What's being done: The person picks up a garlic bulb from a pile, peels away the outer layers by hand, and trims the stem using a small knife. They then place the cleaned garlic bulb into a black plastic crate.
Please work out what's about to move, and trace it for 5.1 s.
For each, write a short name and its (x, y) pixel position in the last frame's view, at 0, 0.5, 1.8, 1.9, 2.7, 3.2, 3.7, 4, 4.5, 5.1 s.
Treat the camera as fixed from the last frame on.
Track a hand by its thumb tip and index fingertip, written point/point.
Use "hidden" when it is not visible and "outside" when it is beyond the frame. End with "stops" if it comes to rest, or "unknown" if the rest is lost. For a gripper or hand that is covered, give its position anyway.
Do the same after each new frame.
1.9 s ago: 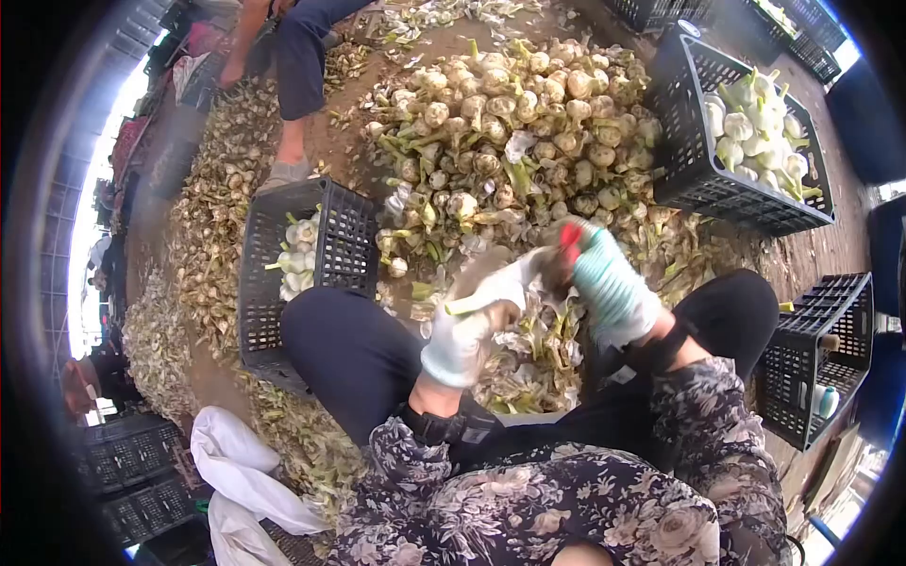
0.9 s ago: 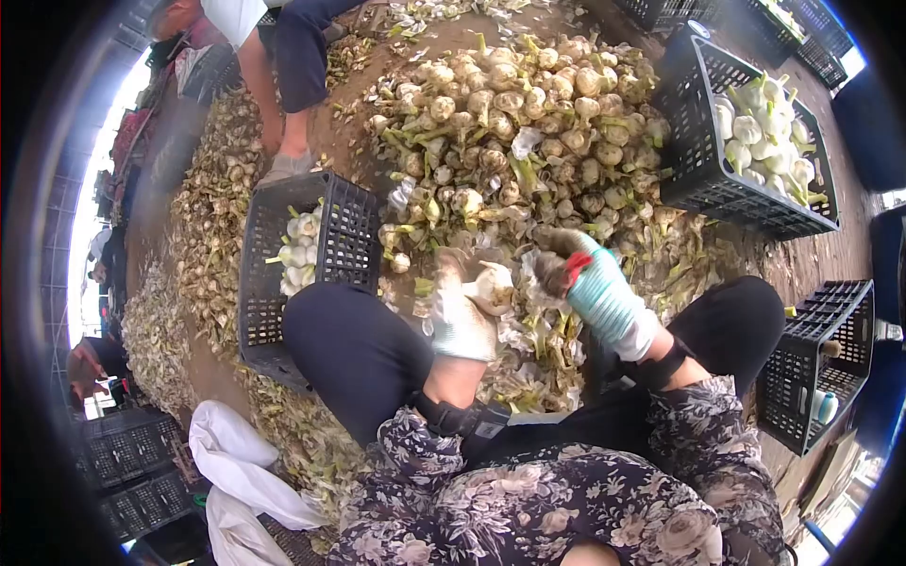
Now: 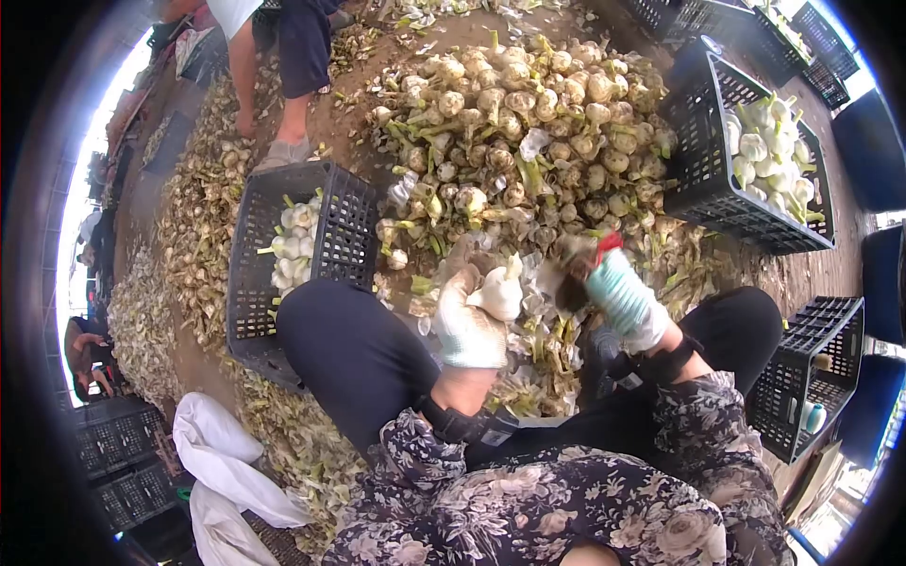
small knife with red handle: (606, 246) (602, 249) (580, 230) (569, 270) (596, 243) (600, 263) (592, 266) (594, 271) (581, 240) (558, 280)
garlic bulb: (500, 293) (490, 298) (523, 305) (522, 303) hidden hidden hidden hidden hidden hidden
garlic bulb: hidden hidden hidden hidden hidden (549, 256) (531, 280) (529, 279) (536, 285) (511, 273)
left hand: (461, 266)/(468, 241) (443, 263)/(467, 247) (492, 281)/(517, 282) (490, 279)/(517, 277) (466, 264)/(486, 266) (503, 260)/(529, 262) (546, 303)/(525, 251) (546, 301)/(518, 249) (551, 307)/(540, 262) (507, 278)/(498, 246)
right hand: (575, 254)/(563, 241) (581, 254)/(574, 244) (572, 232)/(564, 218) (549, 249)/(540, 231) (590, 236)/(607, 224) (588, 265)/(568, 245) (557, 262)/(550, 258) (552, 272)/(548, 268) (570, 269)/(558, 264) (541, 282)/(537, 270)

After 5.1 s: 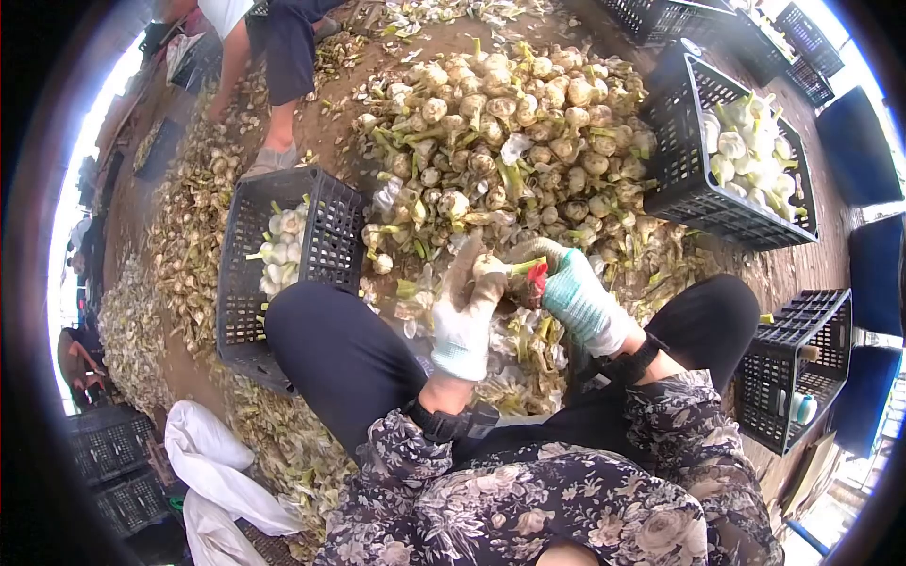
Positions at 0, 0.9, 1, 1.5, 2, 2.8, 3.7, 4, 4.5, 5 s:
small knife with red handle: (537, 276) (533, 289) (537, 290) (571, 264) (532, 284) (559, 239) (603, 251) (612, 240) (610, 255) (593, 252)
garlic bulb: (490, 270) (495, 275) (492, 278) (503, 282) (481, 287) (461, 295) hidden hidden hidden hidden
left hand: (485, 274)/(478, 245) (497, 286)/(487, 243) (492, 297)/(481, 250) (504, 296)/(494, 264) (468, 271)/(482, 266) (434, 264)/(453, 246) (405, 239)/(422, 221) (460, 242)/(470, 229) (543, 303)/(507, 234) (552, 302)/(509, 230)
right hand: (520, 279)/(516, 268) (531, 281)/(518, 266) (539, 294)/(531, 279) (535, 279)/(526, 275) (524, 289)/(509, 281) (539, 240)/(530, 232) (605, 252)/(636, 251) (595, 248)/(598, 253) (563, 242)/(555, 234) (551, 249)/(546, 240)

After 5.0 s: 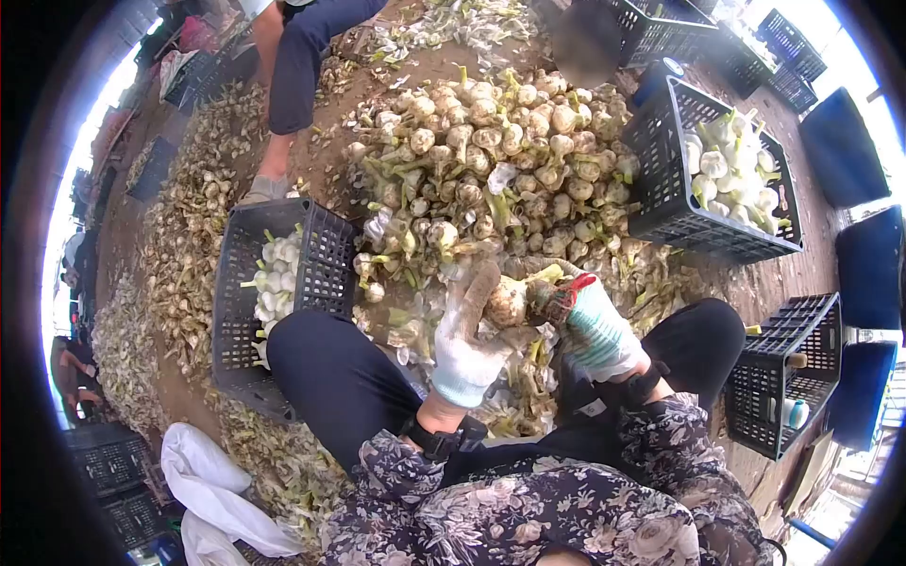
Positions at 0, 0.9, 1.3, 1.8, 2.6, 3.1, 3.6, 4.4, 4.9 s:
small knife with red handle: (576, 286) (543, 315) (575, 293) (562, 296) (507, 351) (536, 307) (501, 351) (531, 282) hidden
garlic bulb: (507, 301) (494, 295) (486, 305) (498, 315) (473, 311) (459, 321) (452, 333) (328, 316) hidden
left hand: (538, 335)/(496, 269) (505, 312)/(483, 273) (510, 327)/(491, 278) (515, 345)/(495, 284) (461, 295)/(470, 286) (421, 288)/(448, 280) (431, 300)/(447, 295) (260, 305)/(297, 286) (318, 186)/(335, 175)
right hand: (536, 285)/(532, 275) (533, 299)/(532, 293) (550, 302)/(531, 299) (518, 304)/(519, 299) (490, 346)/(495, 323) (508, 314)/(501, 281) (473, 349)/(468, 329) (505, 311)/(487, 294) (716, 169)/(683, 156)

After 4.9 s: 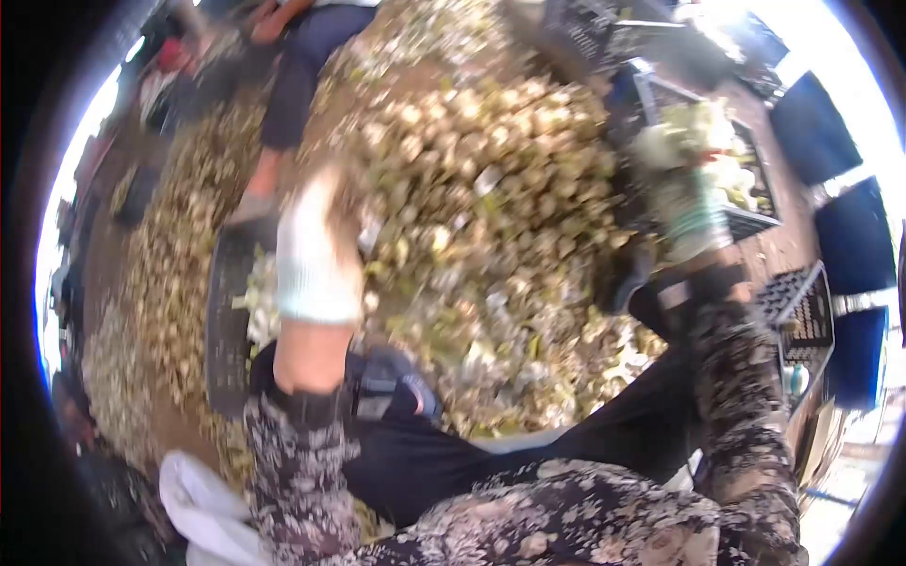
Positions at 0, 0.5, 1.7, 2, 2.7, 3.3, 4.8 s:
small knife with red handle: hidden hidden (575, 229) (570, 225) (550, 193) (545, 228) (537, 245)
garlic bulb: hidden hidden (477, 212) (492, 215) (465, 220) (467, 224) (478, 258)
left hand: (329, 170)/(344, 160) (347, 191)/(356, 185) (489, 241)/(463, 183) (505, 250)/(486, 183) (472, 248)/(460, 187) (461, 237)/(452, 202) (483, 284)/(485, 230)
right hand: (694, 144)/(663, 136) (452, 307)/(452, 297) (528, 204)/(516, 205) (523, 196)/(515, 190) (520, 209)/(502, 207) (498, 230)/(491, 226) (501, 236)/(489, 243)

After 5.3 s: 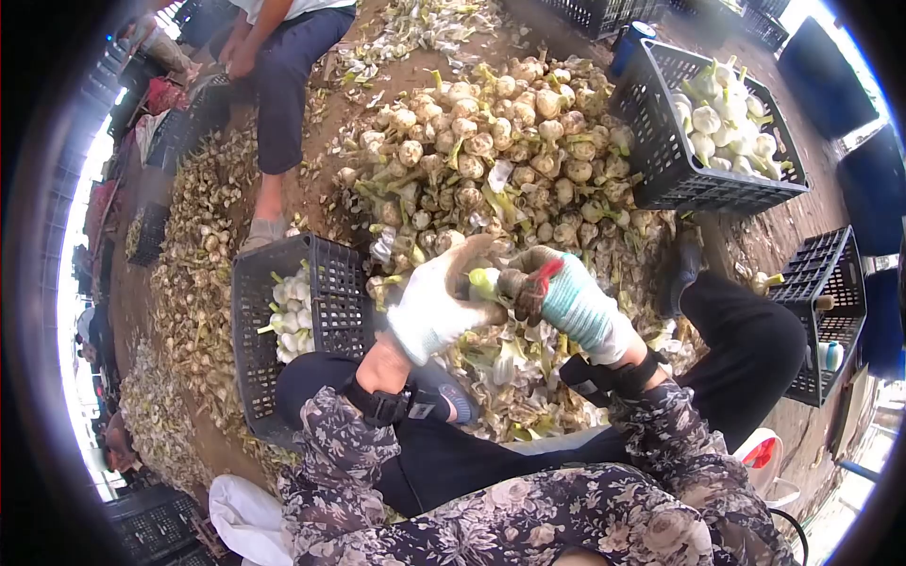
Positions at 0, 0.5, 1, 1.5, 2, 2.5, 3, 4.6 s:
small knife with red handle: (544, 275) (510, 305) (530, 255) (507, 258) (491, 262) (446, 271) (421, 290) (385, 344)
garlic bulb: (490, 284) (480, 272) (422, 276) (399, 294) (380, 293) (372, 293) (371, 296) (352, 302)
left hand: (498, 310)/(483, 238) (485, 288)/(479, 238) (399, 254)/(415, 220) (368, 246)/(395, 225) (348, 259)/(370, 235) (339, 263)/(357, 242) (338, 256)/(356, 254) (322, 269)/(341, 255)
right hand: (500, 277)/(506, 274) (498, 287)/(509, 279) (503, 268)/(494, 252) (452, 275)/(447, 278) (440, 266)/(436, 284) (404, 297)/(404, 295) (406, 289)/(385, 254) (378, 346)/(356, 316)

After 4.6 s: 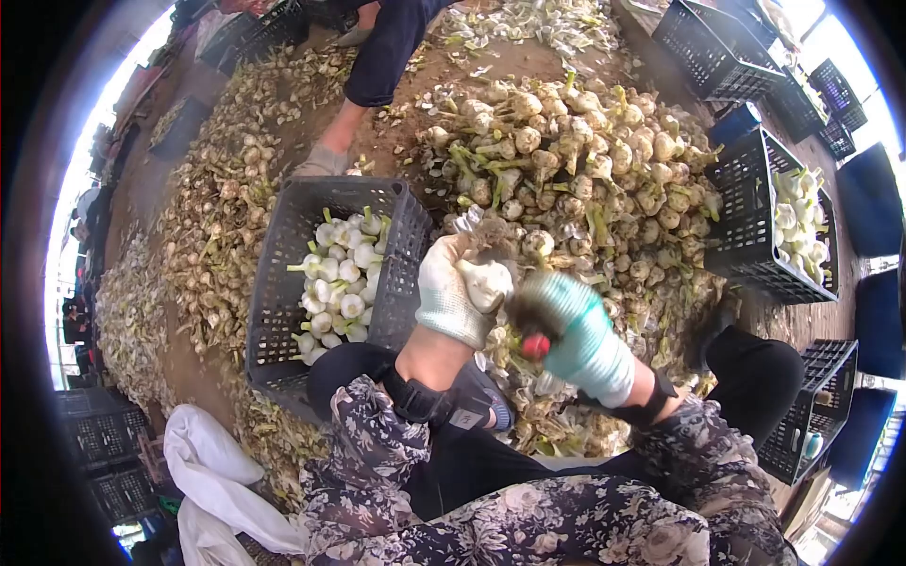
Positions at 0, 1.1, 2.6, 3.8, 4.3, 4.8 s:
small knife with red handle: (535, 344) (491, 281) (621, 232) (585, 303) (658, 345) (718, 381)
garlic bulb: hidden hidden (558, 237) (595, 270) (657, 320) (707, 365)
left hand: (460, 233)/(491, 226) (340, 200)/(277, 194) (560, 250)/(549, 200) (600, 294)/(603, 244) unknown
right hand: (519, 343)/(512, 305) (489, 286)/(486, 277) (589, 236)/(576, 232) (596, 305)/(609, 268) unknown

